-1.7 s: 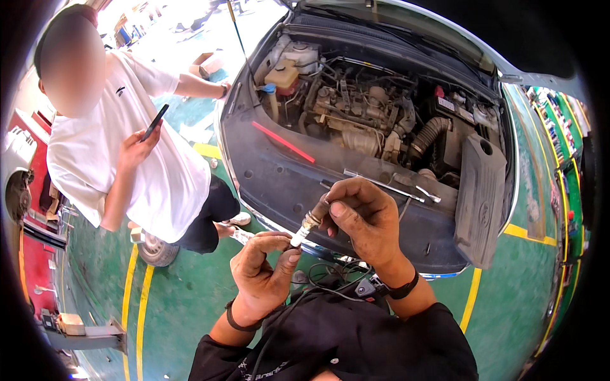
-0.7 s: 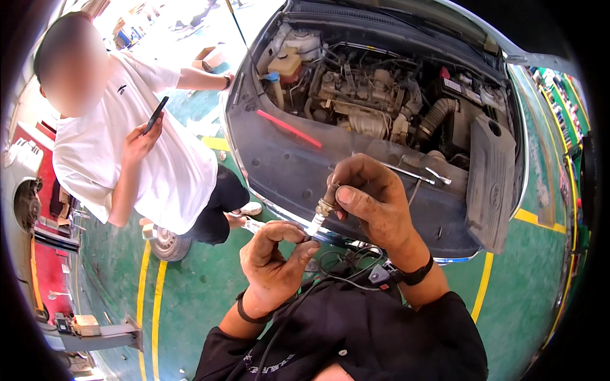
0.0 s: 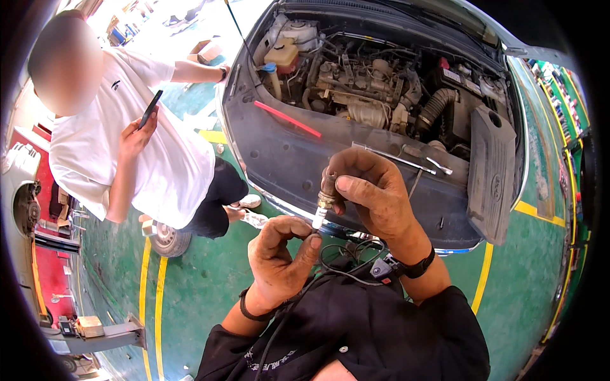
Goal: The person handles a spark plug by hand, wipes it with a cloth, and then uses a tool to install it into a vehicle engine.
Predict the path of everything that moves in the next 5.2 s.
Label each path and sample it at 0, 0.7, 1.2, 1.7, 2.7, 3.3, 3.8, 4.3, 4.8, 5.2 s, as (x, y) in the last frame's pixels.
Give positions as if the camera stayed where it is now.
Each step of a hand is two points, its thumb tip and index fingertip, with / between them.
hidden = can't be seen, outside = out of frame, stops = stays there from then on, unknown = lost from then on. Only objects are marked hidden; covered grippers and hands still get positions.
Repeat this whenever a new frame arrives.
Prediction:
spark plug with white ceramic insulator: (324, 202) (325, 210) (321, 213) (318, 216) (325, 211) (328, 212) (331, 214) stops
left hand: (317, 239)/(304, 231) (320, 243)/(305, 235) (318, 247)/(301, 243) (316, 248)/(300, 248) (304, 239)/(286, 228) (300, 231)/(288, 217) (302, 229)/(289, 215) (303, 231)/(289, 220) (309, 230)/(298, 218) (311, 235)/(298, 222)
right hand: (345, 180)/(331, 173) (344, 193)/(330, 177) (342, 195)/(332, 179) (339, 197)/(333, 181) (353, 196)/(350, 192) (359, 209)/(358, 200) (361, 215)/(361, 200) (358, 215)/(355, 191) stops

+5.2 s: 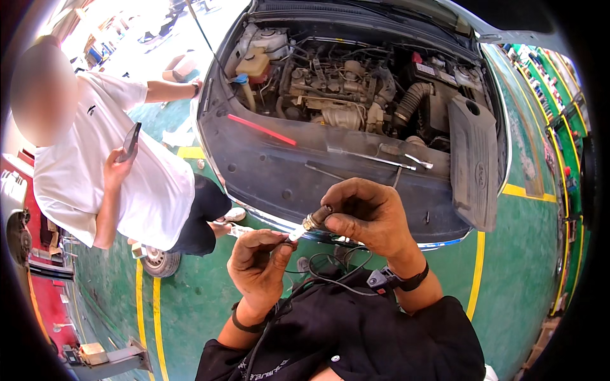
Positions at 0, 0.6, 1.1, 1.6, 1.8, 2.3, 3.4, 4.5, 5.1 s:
spark plug with white ceramic insulator: (310, 223) (315, 227) (318, 232) (317, 229) (317, 228) (316, 221) (332, 176) (308, 145) (305, 146)
left hand: (289, 247)/(274, 235) (300, 262)/(278, 248) (305, 264)/(282, 251) (304, 261)/(283, 249) (305, 262)/(284, 250) (303, 251)/(284, 236) (257, 241)/(260, 230) (219, 273)/(219, 264) (242, 222)/(247, 223)
right hand: (331, 222)/(325, 200) (333, 221)/(323, 199) (339, 226)/(323, 204) (337, 224)/(324, 203) (336, 222)/(322, 203) (336, 220)/(323, 199) (342, 175)/(343, 175) (316, 147)/(316, 147) (436, 200)/(433, 202)

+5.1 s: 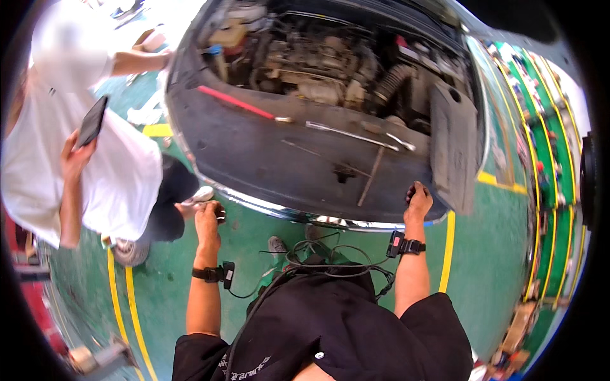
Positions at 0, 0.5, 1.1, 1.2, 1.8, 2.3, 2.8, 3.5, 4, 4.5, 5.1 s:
left hand: (214, 203)/(220, 204) (239, 153)/(235, 156) (241, 159)/(238, 162) (241, 159)/(237, 162) (242, 159)/(239, 161) (239, 160)/(234, 159) (235, 159)/(230, 160) (242, 159)/(238, 162) stops
right hand: (416, 182)/(413, 184) (418, 208)/(419, 210) (413, 203)/(417, 206) (413, 203)/(417, 206) (414, 200)/(420, 205) (409, 199)/(413, 206) (407, 200)/(410, 204) (413, 201)/(416, 206) stops

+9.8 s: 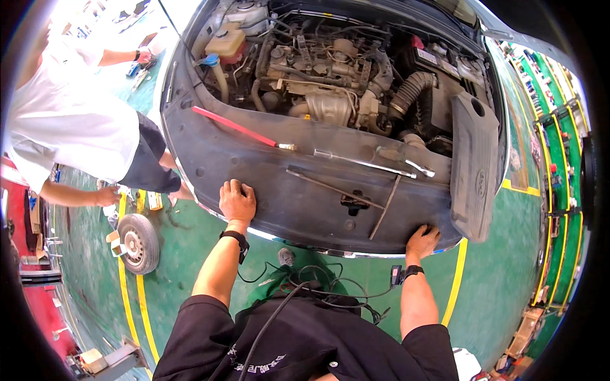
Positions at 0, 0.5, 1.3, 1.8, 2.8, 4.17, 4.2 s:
spark plug with white ceramic insulator: (287, 147) (287, 147) (287, 147) (289, 148) (283, 125) (265, 155) (266, 154)
left hand: (244, 185)/(240, 188) (245, 185)/(241, 188) (259, 169)/(254, 156) (279, 159)/(281, 147) (259, 117)/(270, 124) (252, 180)/(279, 184) (254, 182)/(280, 185)
right hand: (426, 225)/(431, 228) (428, 226)/(432, 228) (426, 230)/(431, 233) (426, 230)/(432, 233) (421, 206)/(425, 205) (260, 153)/(285, 130) (262, 153)/(286, 129)

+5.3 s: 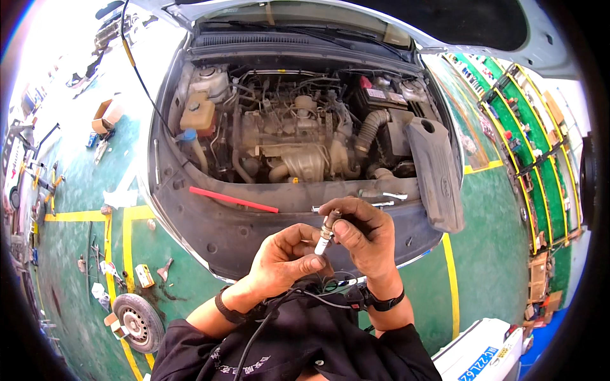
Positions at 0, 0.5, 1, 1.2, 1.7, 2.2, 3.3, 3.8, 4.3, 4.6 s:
spark plug with white ceramic insulator: (326, 233) (328, 224) (313, 185) (335, 68) (334, 104) (323, 94) hidden hidden hidden hidden
left hand: (318, 261)/(324, 242) (302, 252)/(315, 256) (302, 225)/(310, 227) (290, 193)/(301, 192) (195, 188)/(193, 184) (180, 181)/(180, 181) (173, 189)/(172, 189) stops
right hand: (334, 224)/(325, 210) (345, 214)/(327, 204) (310, 188)/(302, 153) (329, 53)/(312, 48) (328, 97)/(326, 100) (319, 91)/(321, 94) (311, 138)/(313, 137) (312, 138)/(313, 137) (313, 140)/(314, 139) (321, 113)/(321, 112)

